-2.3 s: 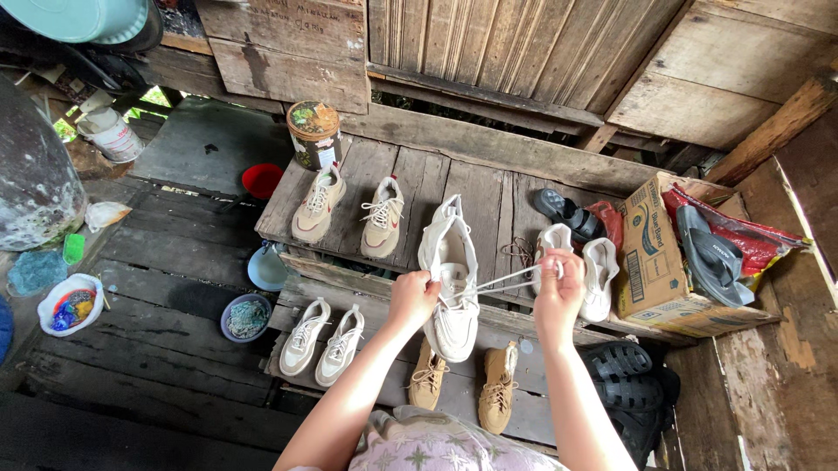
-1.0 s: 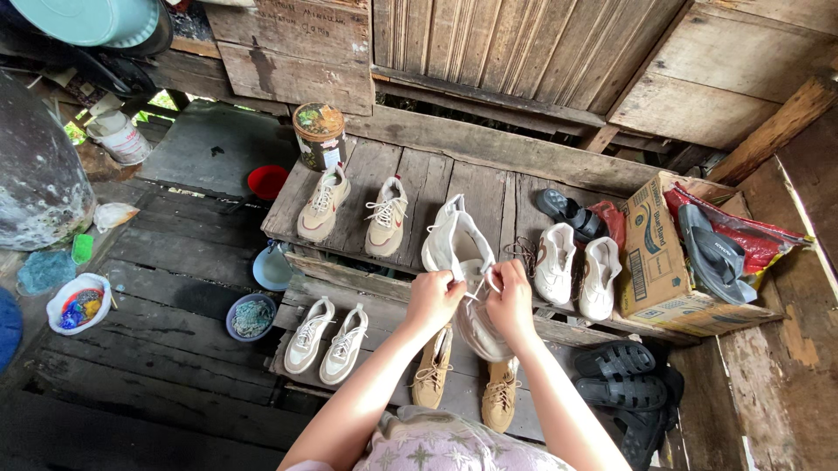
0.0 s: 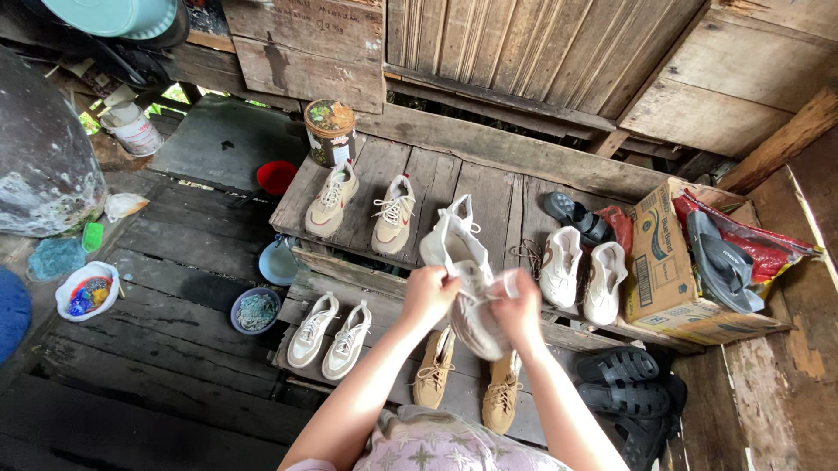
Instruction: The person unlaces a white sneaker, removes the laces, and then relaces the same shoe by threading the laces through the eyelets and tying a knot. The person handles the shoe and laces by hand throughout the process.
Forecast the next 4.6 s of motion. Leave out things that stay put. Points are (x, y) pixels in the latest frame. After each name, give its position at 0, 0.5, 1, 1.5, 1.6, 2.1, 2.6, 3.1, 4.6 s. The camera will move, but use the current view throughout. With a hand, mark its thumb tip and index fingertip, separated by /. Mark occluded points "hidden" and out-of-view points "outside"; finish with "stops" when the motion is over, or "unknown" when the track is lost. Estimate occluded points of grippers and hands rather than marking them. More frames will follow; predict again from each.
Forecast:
white shoelace: (487, 294) (487, 312) (462, 318) (470, 319) (470, 318) (471, 315) (471, 313) (470, 311) (469, 296)
left hand: (457, 283)/(456, 284) (452, 291)/(446, 294) (451, 291)/(448, 293) (475, 303)/(472, 291) (480, 311)/(477, 303) (489, 328)/(479, 321) (484, 318)/(477, 311) (470, 292)/(469, 293) (442, 264)/(452, 262)
right hand: (497, 296)/(498, 283) (504, 292)/(509, 283) (476, 294)/(494, 297) (487, 296)/(483, 301) (489, 296)/(485, 302) (493, 299)/(494, 305) (497, 293)/(492, 294) (506, 288)/(504, 293) (508, 289)/(505, 292)

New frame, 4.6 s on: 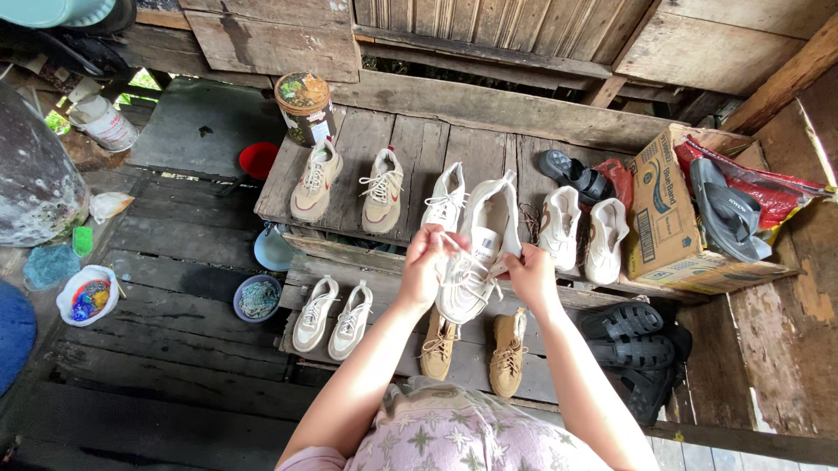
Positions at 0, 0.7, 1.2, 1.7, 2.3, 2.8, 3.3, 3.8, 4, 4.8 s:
white sneaker: (481, 251) (484, 248) (483, 253) (481, 253) (477, 260) (474, 262) (461, 260) (457, 257) (455, 256) (460, 267)
white shoelace: (465, 268) (475, 279) (468, 277) (471, 288) (464, 285) (466, 296) (455, 289) (453, 290) (489, 265) (462, 274)
left hand: (434, 238)/(445, 235) (485, 267)/(478, 265) (469, 252)/(467, 251) (474, 282)/(479, 279) (451, 243)/(437, 224) (460, 256)/(452, 259) (450, 254)/(447, 261) stops
right hand: (506, 255)/(504, 259) (503, 253)/(502, 258) (505, 256)/(503, 261) (501, 260)/(500, 264) (502, 261)/(500, 265) (500, 258)/(498, 261) (466, 294)/(466, 275) (480, 280)/(468, 271) (508, 256)/(489, 239) (471, 274)/(468, 262)

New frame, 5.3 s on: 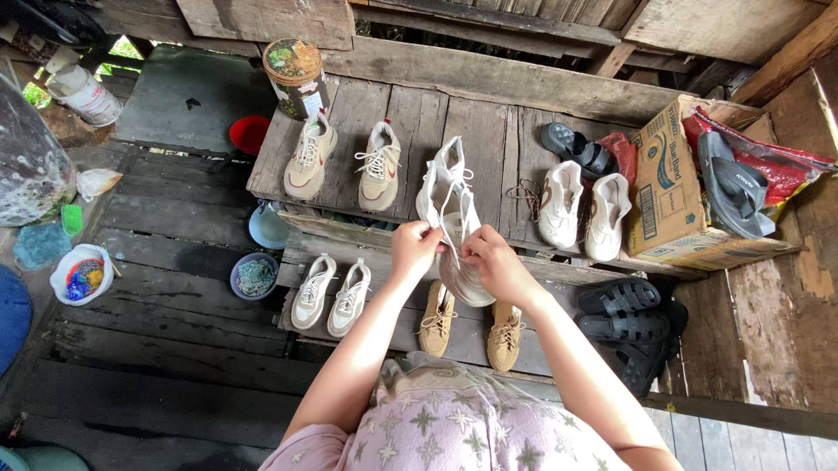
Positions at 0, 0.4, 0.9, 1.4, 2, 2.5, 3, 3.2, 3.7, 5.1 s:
white sneaker: (461, 241) (467, 244) (451, 227) (442, 221) (442, 221) (441, 220) (436, 218) (435, 215) (445, 222) (443, 220)
white shoelace: (458, 254) (467, 257) (453, 247) (451, 249) (441, 255) (447, 232) (452, 244) (448, 243) (469, 229) (462, 237)
left hand: (442, 228)/(444, 233) (439, 227)/(442, 234) (436, 226)/(437, 232) (430, 220)/(435, 221) (424, 218)/(429, 221) (427, 218)/(429, 224) (426, 218)/(430, 220) (429, 218)/(433, 220) stops
right hand: (479, 261)/(466, 254) (488, 274)/(489, 273) (461, 268)/(460, 261) (467, 277)/(469, 265) (463, 295)/(464, 289) (472, 279)/(484, 287) (466, 271)/(481, 265) (456, 257)/(462, 243) (494, 231)/(499, 229) (472, 245)/(475, 237)

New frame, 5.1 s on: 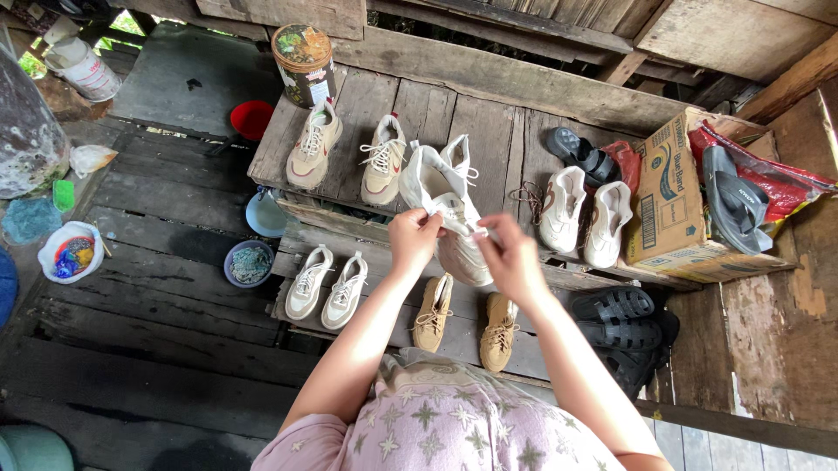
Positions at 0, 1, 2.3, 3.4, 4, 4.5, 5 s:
white shoelace: (467, 232) (463, 238) (510, 246) (487, 241) (525, 235) (486, 238) (522, 231)
left hand: (440, 212)/(444, 215) (459, 219)/(455, 233) (443, 221)/(444, 223) stops
right hand: (478, 240)/(480, 232) (471, 254)/(470, 247) (527, 227)/(522, 233) (495, 246)/(497, 236) (569, 213)/(565, 216) (485, 246)/(492, 244) (548, 220)/(544, 219)

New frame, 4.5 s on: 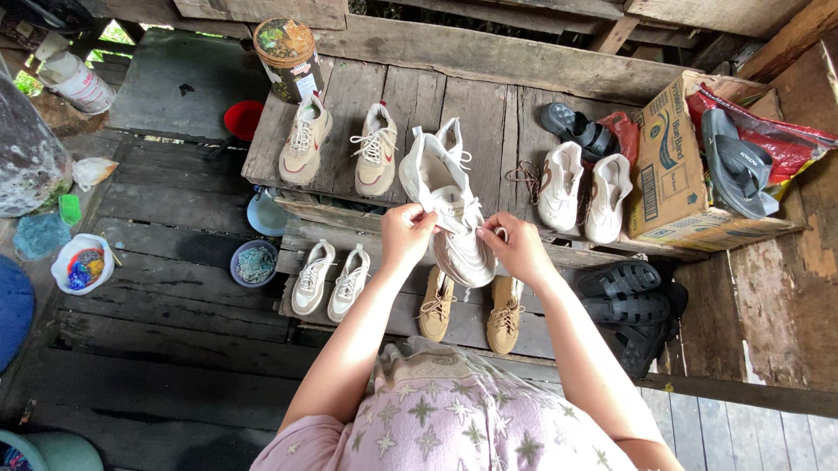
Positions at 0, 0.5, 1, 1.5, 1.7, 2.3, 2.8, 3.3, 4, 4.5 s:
white sneaker: (449, 209) (445, 211) (446, 211) (458, 211) (463, 211) (479, 206) (489, 200) (496, 176) (491, 169) (486, 175)
white shoelace: (479, 224) (514, 214) (484, 217) (514, 220) (499, 224) (502, 239) (542, 233) (550, 230) (552, 217) (556, 199)
left hand: (435, 212)/(438, 212) (431, 212)/(434, 214) (434, 212)/(437, 212) (441, 211)/(444, 211) (448, 214)/(451, 213) (462, 215)/(465, 216) (469, 216)/(471, 219) (476, 189)/(475, 193) (468, 188)/(455, 174) (467, 248)/(451, 279)
right hand: (479, 232)/(486, 229) (539, 201)/(535, 200) (478, 228)/(483, 223) (517, 217)/(515, 223) (508, 233)/(500, 223) (491, 240)/(499, 235) (544, 229)/(536, 229) (562, 222)/(557, 226) (561, 212)/(552, 215) (569, 197)/(562, 197)

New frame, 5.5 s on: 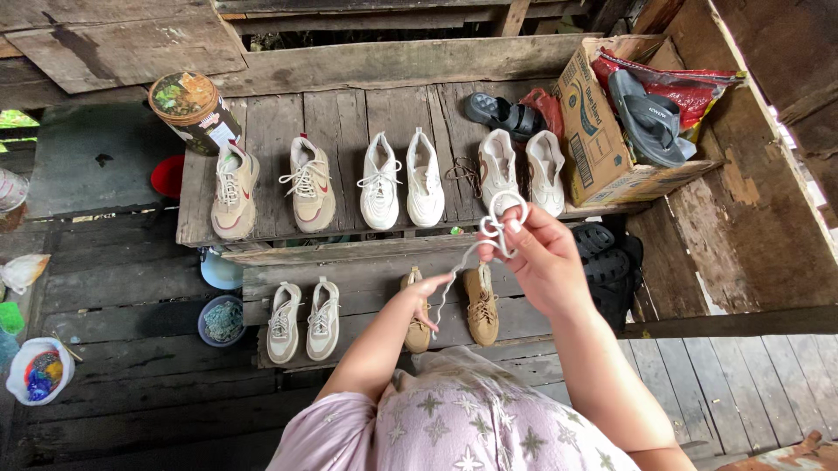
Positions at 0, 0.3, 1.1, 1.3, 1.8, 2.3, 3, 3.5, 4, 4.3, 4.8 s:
white shoelace: (498, 228) (522, 227) (463, 232) (466, 213) (537, 166) (442, 233) (439, 249) (433, 241) (411, 239) (410, 253) (406, 284)
left hand: (449, 273)/(433, 294) (426, 277)/(426, 261) (458, 274)/(462, 249) (448, 276)/(447, 274) (377, 280)/(387, 286) (399, 265)/(395, 233) (421, 277)/(424, 256) (429, 250)/(424, 237) (386, 243)/(389, 239) (372, 245)/(372, 244) (407, 249)/(404, 248)
right hand: (516, 224)/(506, 225) (543, 228)/(532, 229) (474, 223)/(468, 225) (479, 209)/(471, 209) (561, 163)/(551, 163) (462, 211)/(450, 214) (447, 225)/(446, 229) (438, 236)/(437, 239) (448, 235)/(437, 235) (459, 241)/(454, 218) (412, 249)/(406, 240)

